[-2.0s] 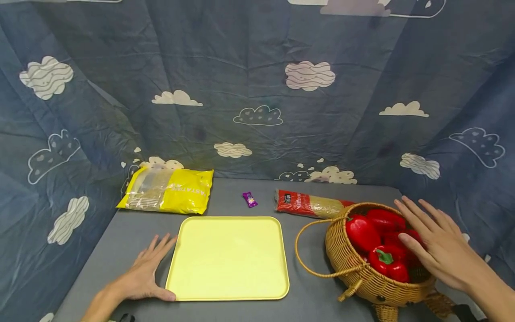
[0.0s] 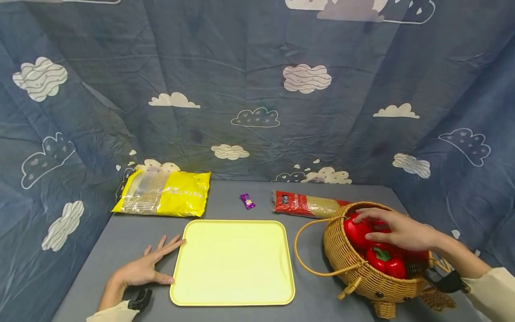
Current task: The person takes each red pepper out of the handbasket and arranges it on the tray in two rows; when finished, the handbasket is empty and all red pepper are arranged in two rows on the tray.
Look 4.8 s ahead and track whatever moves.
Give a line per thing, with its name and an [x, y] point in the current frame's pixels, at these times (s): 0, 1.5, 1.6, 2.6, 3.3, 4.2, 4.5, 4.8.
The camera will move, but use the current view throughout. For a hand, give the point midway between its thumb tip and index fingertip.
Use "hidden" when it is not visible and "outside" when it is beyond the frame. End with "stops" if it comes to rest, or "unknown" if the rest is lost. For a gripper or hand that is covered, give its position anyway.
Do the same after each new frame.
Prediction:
red bell pepper: [359, 231] [359, 231] [359, 231] [358, 231] [359, 228] [362, 225] [363, 222] [360, 216]
right hand: [366, 229] [358, 225] [358, 224] [360, 225] [362, 219] [364, 216] [364, 212] [361, 208]

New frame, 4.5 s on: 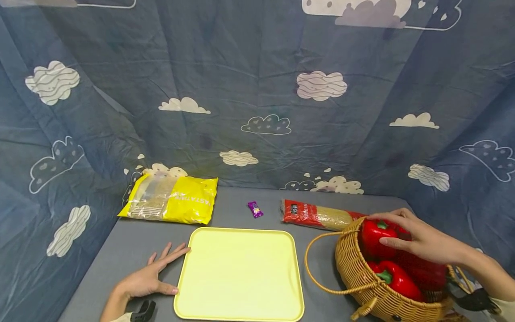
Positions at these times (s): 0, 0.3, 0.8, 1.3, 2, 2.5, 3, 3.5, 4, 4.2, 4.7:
red bell pepper: [378, 238] [376, 232] [366, 222] [351, 224] [314, 230] [288, 231] [259, 231] [235, 229] [223, 231] [219, 231] [215, 234]
right hand: [380, 227] [377, 224] [368, 219] [354, 222] [315, 229] [292, 229] [263, 230] [242, 227] [230, 226] [227, 227] [222, 230]

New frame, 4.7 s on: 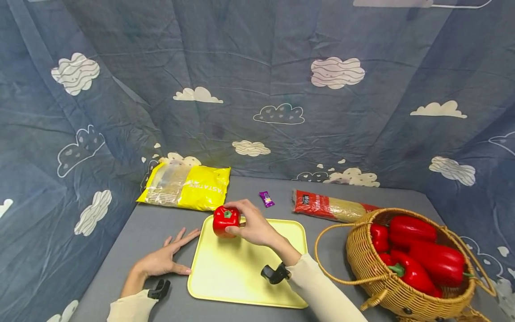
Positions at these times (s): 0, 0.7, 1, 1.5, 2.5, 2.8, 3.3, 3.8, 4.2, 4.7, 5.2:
red bell pepper: [226, 221] [223, 222] [219, 221] [217, 219] [213, 218] stops
right hand: [233, 217] [231, 217] [227, 215] [226, 214] [221, 213] [221, 213] [219, 212] [218, 213] [220, 211] [224, 211] [233, 224]

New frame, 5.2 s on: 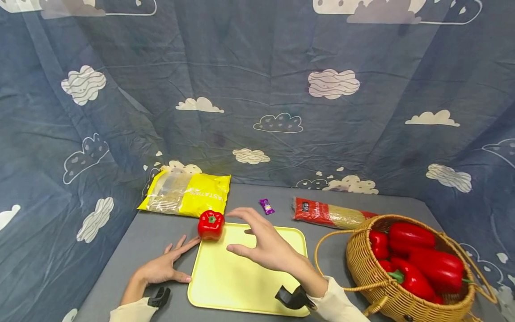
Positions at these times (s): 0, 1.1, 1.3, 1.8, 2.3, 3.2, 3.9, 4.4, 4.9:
right hand: [234, 230] [322, 244] [342, 240] [377, 246] [392, 254] [388, 262] [386, 268] stops

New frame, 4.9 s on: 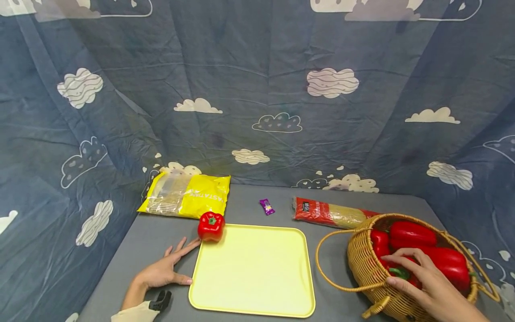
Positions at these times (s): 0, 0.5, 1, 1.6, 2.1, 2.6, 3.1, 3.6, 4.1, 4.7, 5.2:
red bell pepper: [408, 277] [410, 274] [408, 269] [403, 257] [397, 250] [382, 244] [363, 237] [336, 234] [313, 237] [290, 236] [269, 234]
right hand: [387, 268] [397, 273] [399, 269] [397, 255] [393, 247] [375, 238] [354, 231] [329, 228] [306, 231] [284, 230] [265, 226]

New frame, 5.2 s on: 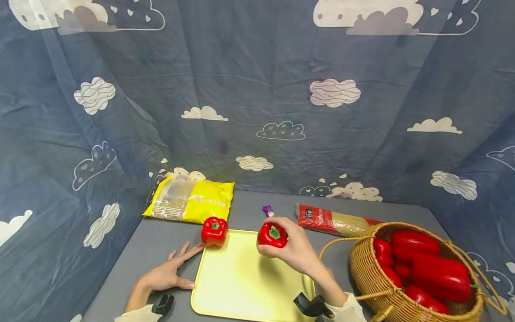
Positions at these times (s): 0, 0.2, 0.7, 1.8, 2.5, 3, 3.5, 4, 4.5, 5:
red bell pepper: [272, 238] [266, 235] [255, 232] [242, 234] stops
right hand: [267, 232] [263, 229] [254, 225] [243, 231] [240, 231] [240, 231] [238, 230] [238, 231] [242, 232] [242, 232]

